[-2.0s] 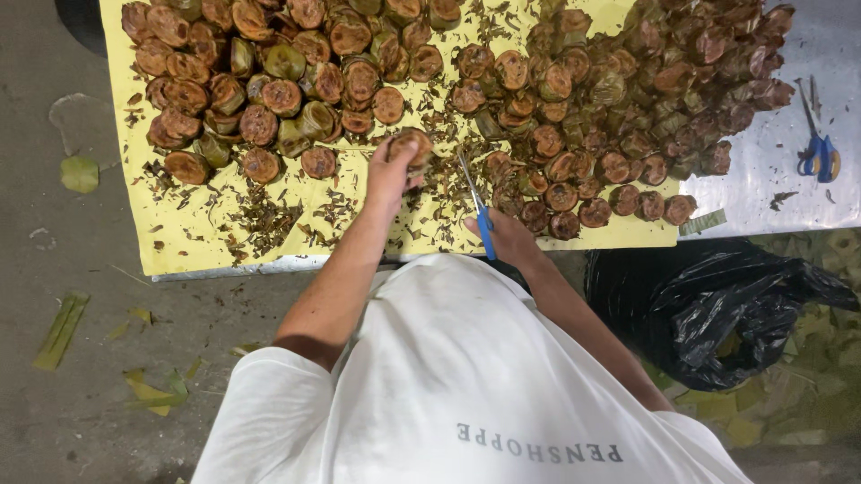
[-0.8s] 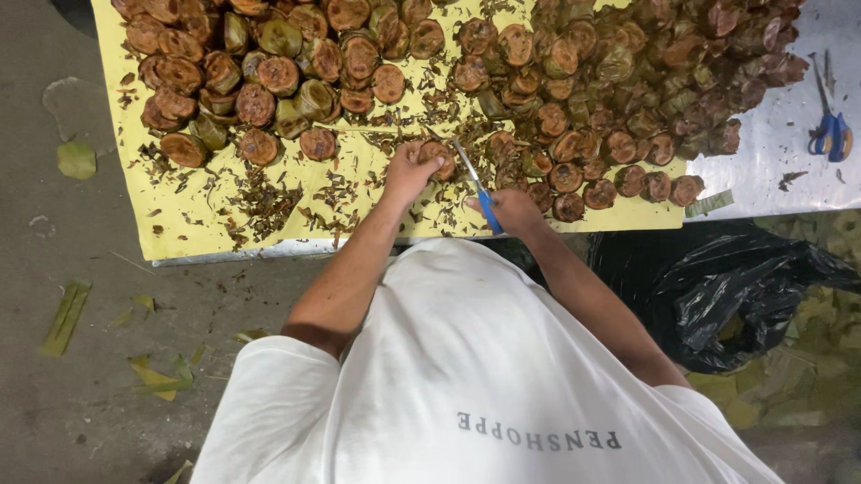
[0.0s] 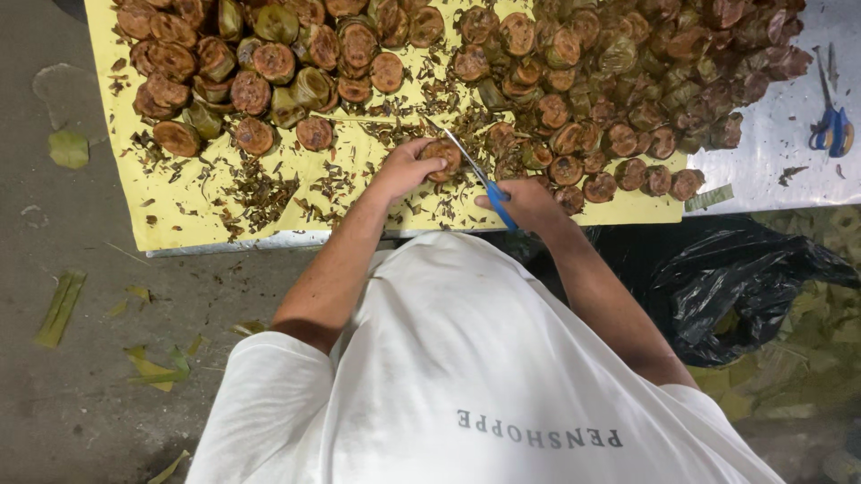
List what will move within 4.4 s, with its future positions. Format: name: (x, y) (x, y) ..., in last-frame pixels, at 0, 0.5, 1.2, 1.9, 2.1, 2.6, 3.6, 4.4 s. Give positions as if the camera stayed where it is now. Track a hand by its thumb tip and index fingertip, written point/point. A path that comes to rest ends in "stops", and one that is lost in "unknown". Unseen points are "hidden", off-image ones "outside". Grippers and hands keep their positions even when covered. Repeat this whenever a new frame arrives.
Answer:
blue-handled scissors: (487, 186) (493, 188) (526, 200) (572, 271) (563, 223) (515, 140) (489, 177) (491, 161)
round brown leaf-wrapped cake: (441, 160) (443, 173) (405, 74) hidden hidden hidden hidden hidden
round golden leaf-wrapped cake: (518, 34) (518, 34) (518, 34) (512, 54) (510, 59) (484, 113) (469, 106) (480, 118)
left hand: (443, 165)/(443, 146) (440, 176)/(450, 165) (413, 105)/(415, 104) (495, 56)/(489, 35) (503, 63)/(495, 43) (482, 115)/(472, 109) (469, 126)/(451, 102) (472, 135)/(455, 116)
right hand: (479, 204)/(502, 213) (487, 208)/(504, 208) (518, 211)/(526, 220) (558, 278)/(561, 289) (548, 238)/(560, 231) (500, 162)/(531, 150) (473, 184)/(492, 184) (477, 170)/(482, 193)

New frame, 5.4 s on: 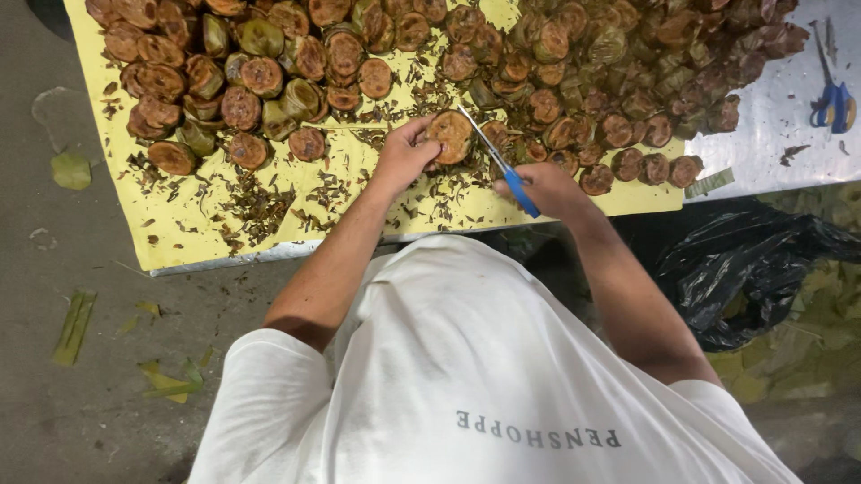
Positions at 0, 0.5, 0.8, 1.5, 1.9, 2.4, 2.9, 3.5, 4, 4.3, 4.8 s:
blue-handled scissors: (504, 168) (518, 165) (516, 167) (567, 214) (562, 267) (508, 176) (472, 177) (481, 168) (481, 168) (483, 168) (490, 176)
round golden leaf-wrapped cake: (449, 137) (457, 146) (455, 157) (344, 21) stops
round brown leaf-wrapped cake: hidden hidden hidden hidden hidden (488, 92) (454, 114) (472, 115) (449, 117) (458, 125) (452, 139)
left hand: (438, 149)/(437, 120) (447, 151)/(455, 120) (445, 158)/(458, 132) (380, 97)/(383, 103) (497, 79)/(479, 104) (467, 107)/(455, 88) (445, 118)/(435, 108) (462, 138)/(450, 111) (441, 133)/(427, 111) (442, 137)/(437, 112) (437, 139)/(443, 116)
right hand: (499, 190)/(508, 197) (513, 191)/(527, 195) (514, 193)/(523, 191) (559, 227)/(563, 242) (555, 277)/(555, 290) (498, 194)/(512, 188) (462, 184)/(460, 201) (469, 175)/(470, 187) (473, 177)/(470, 204) (475, 177)/(473, 192) (483, 191)/(490, 205)

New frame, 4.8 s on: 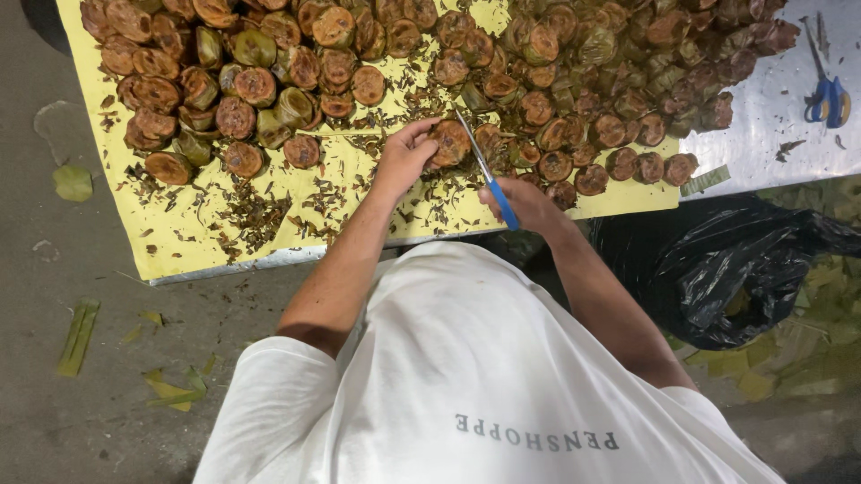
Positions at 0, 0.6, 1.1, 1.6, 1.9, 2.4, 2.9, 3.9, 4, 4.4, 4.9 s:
blue-handled scissors: (488, 177) (497, 181) (497, 182) (475, 186) (474, 184) (480, 193) (536, 244) (489, 145) (491, 155) (511, 173) (470, 198)
round brown leaf-wrapped cake: (448, 142) (442, 156) (431, 153) (437, 151) (436, 152) (440, 155) (325, 2) stops
round brown leaf-wrapped cake: (478, 48) (478, 48) (478, 48) (478, 48) (478, 48) (478, 48) (457, 57) (450, 117) (443, 130) (438, 148) (442, 134)
left hand: (435, 141)/(441, 118) (434, 144)/(439, 140) (427, 143)/(429, 139) (447, 149)/(442, 141) (444, 147)/(440, 139) (440, 149)/(445, 137) (474, 63)/(445, 56) (447, 117)/(443, 100) (443, 124)/(441, 110) (432, 148)/(432, 139) (440, 145)/(438, 123)
right hand: (482, 192)/(489, 206) (490, 195)/(501, 211) (487, 197)/(502, 208) (464, 198)/(480, 212) (468, 192)/(465, 209) (477, 208)/(481, 219) (547, 251)/(533, 262) (480, 167)/(502, 165) (482, 176)/(503, 179) (500, 191)/(507, 202) (461, 213)/(483, 221)

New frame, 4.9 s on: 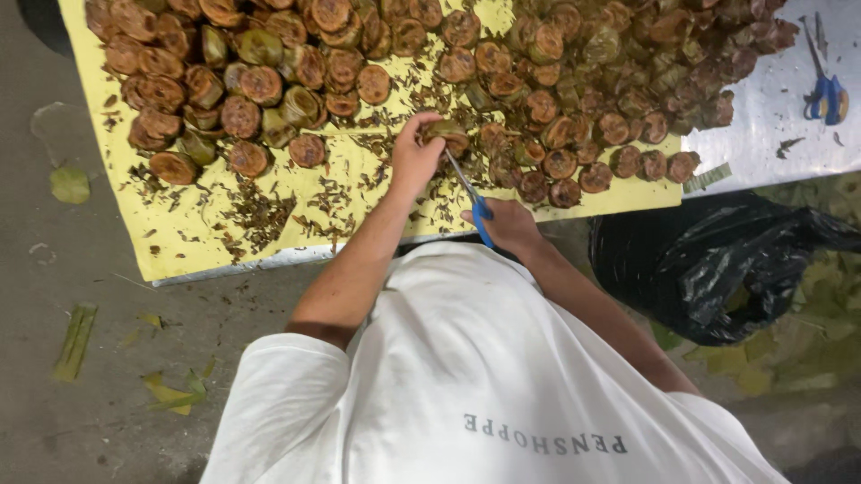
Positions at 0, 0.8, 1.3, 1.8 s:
blue-handled scissors: (474, 199) (487, 166) (486, 173) (506, 210)
round brown leaf-wrapped cake: (445, 136) (467, 123) (454, 126) (265, 34)
left hand: (443, 146)/(440, 124) (471, 139)/(453, 131) (455, 143)/(439, 135) (347, 81)/(348, 98)
right hand: (464, 214)/(486, 221) (472, 175)/(479, 186) (477, 180)/(482, 206) (506, 219)/(501, 245)

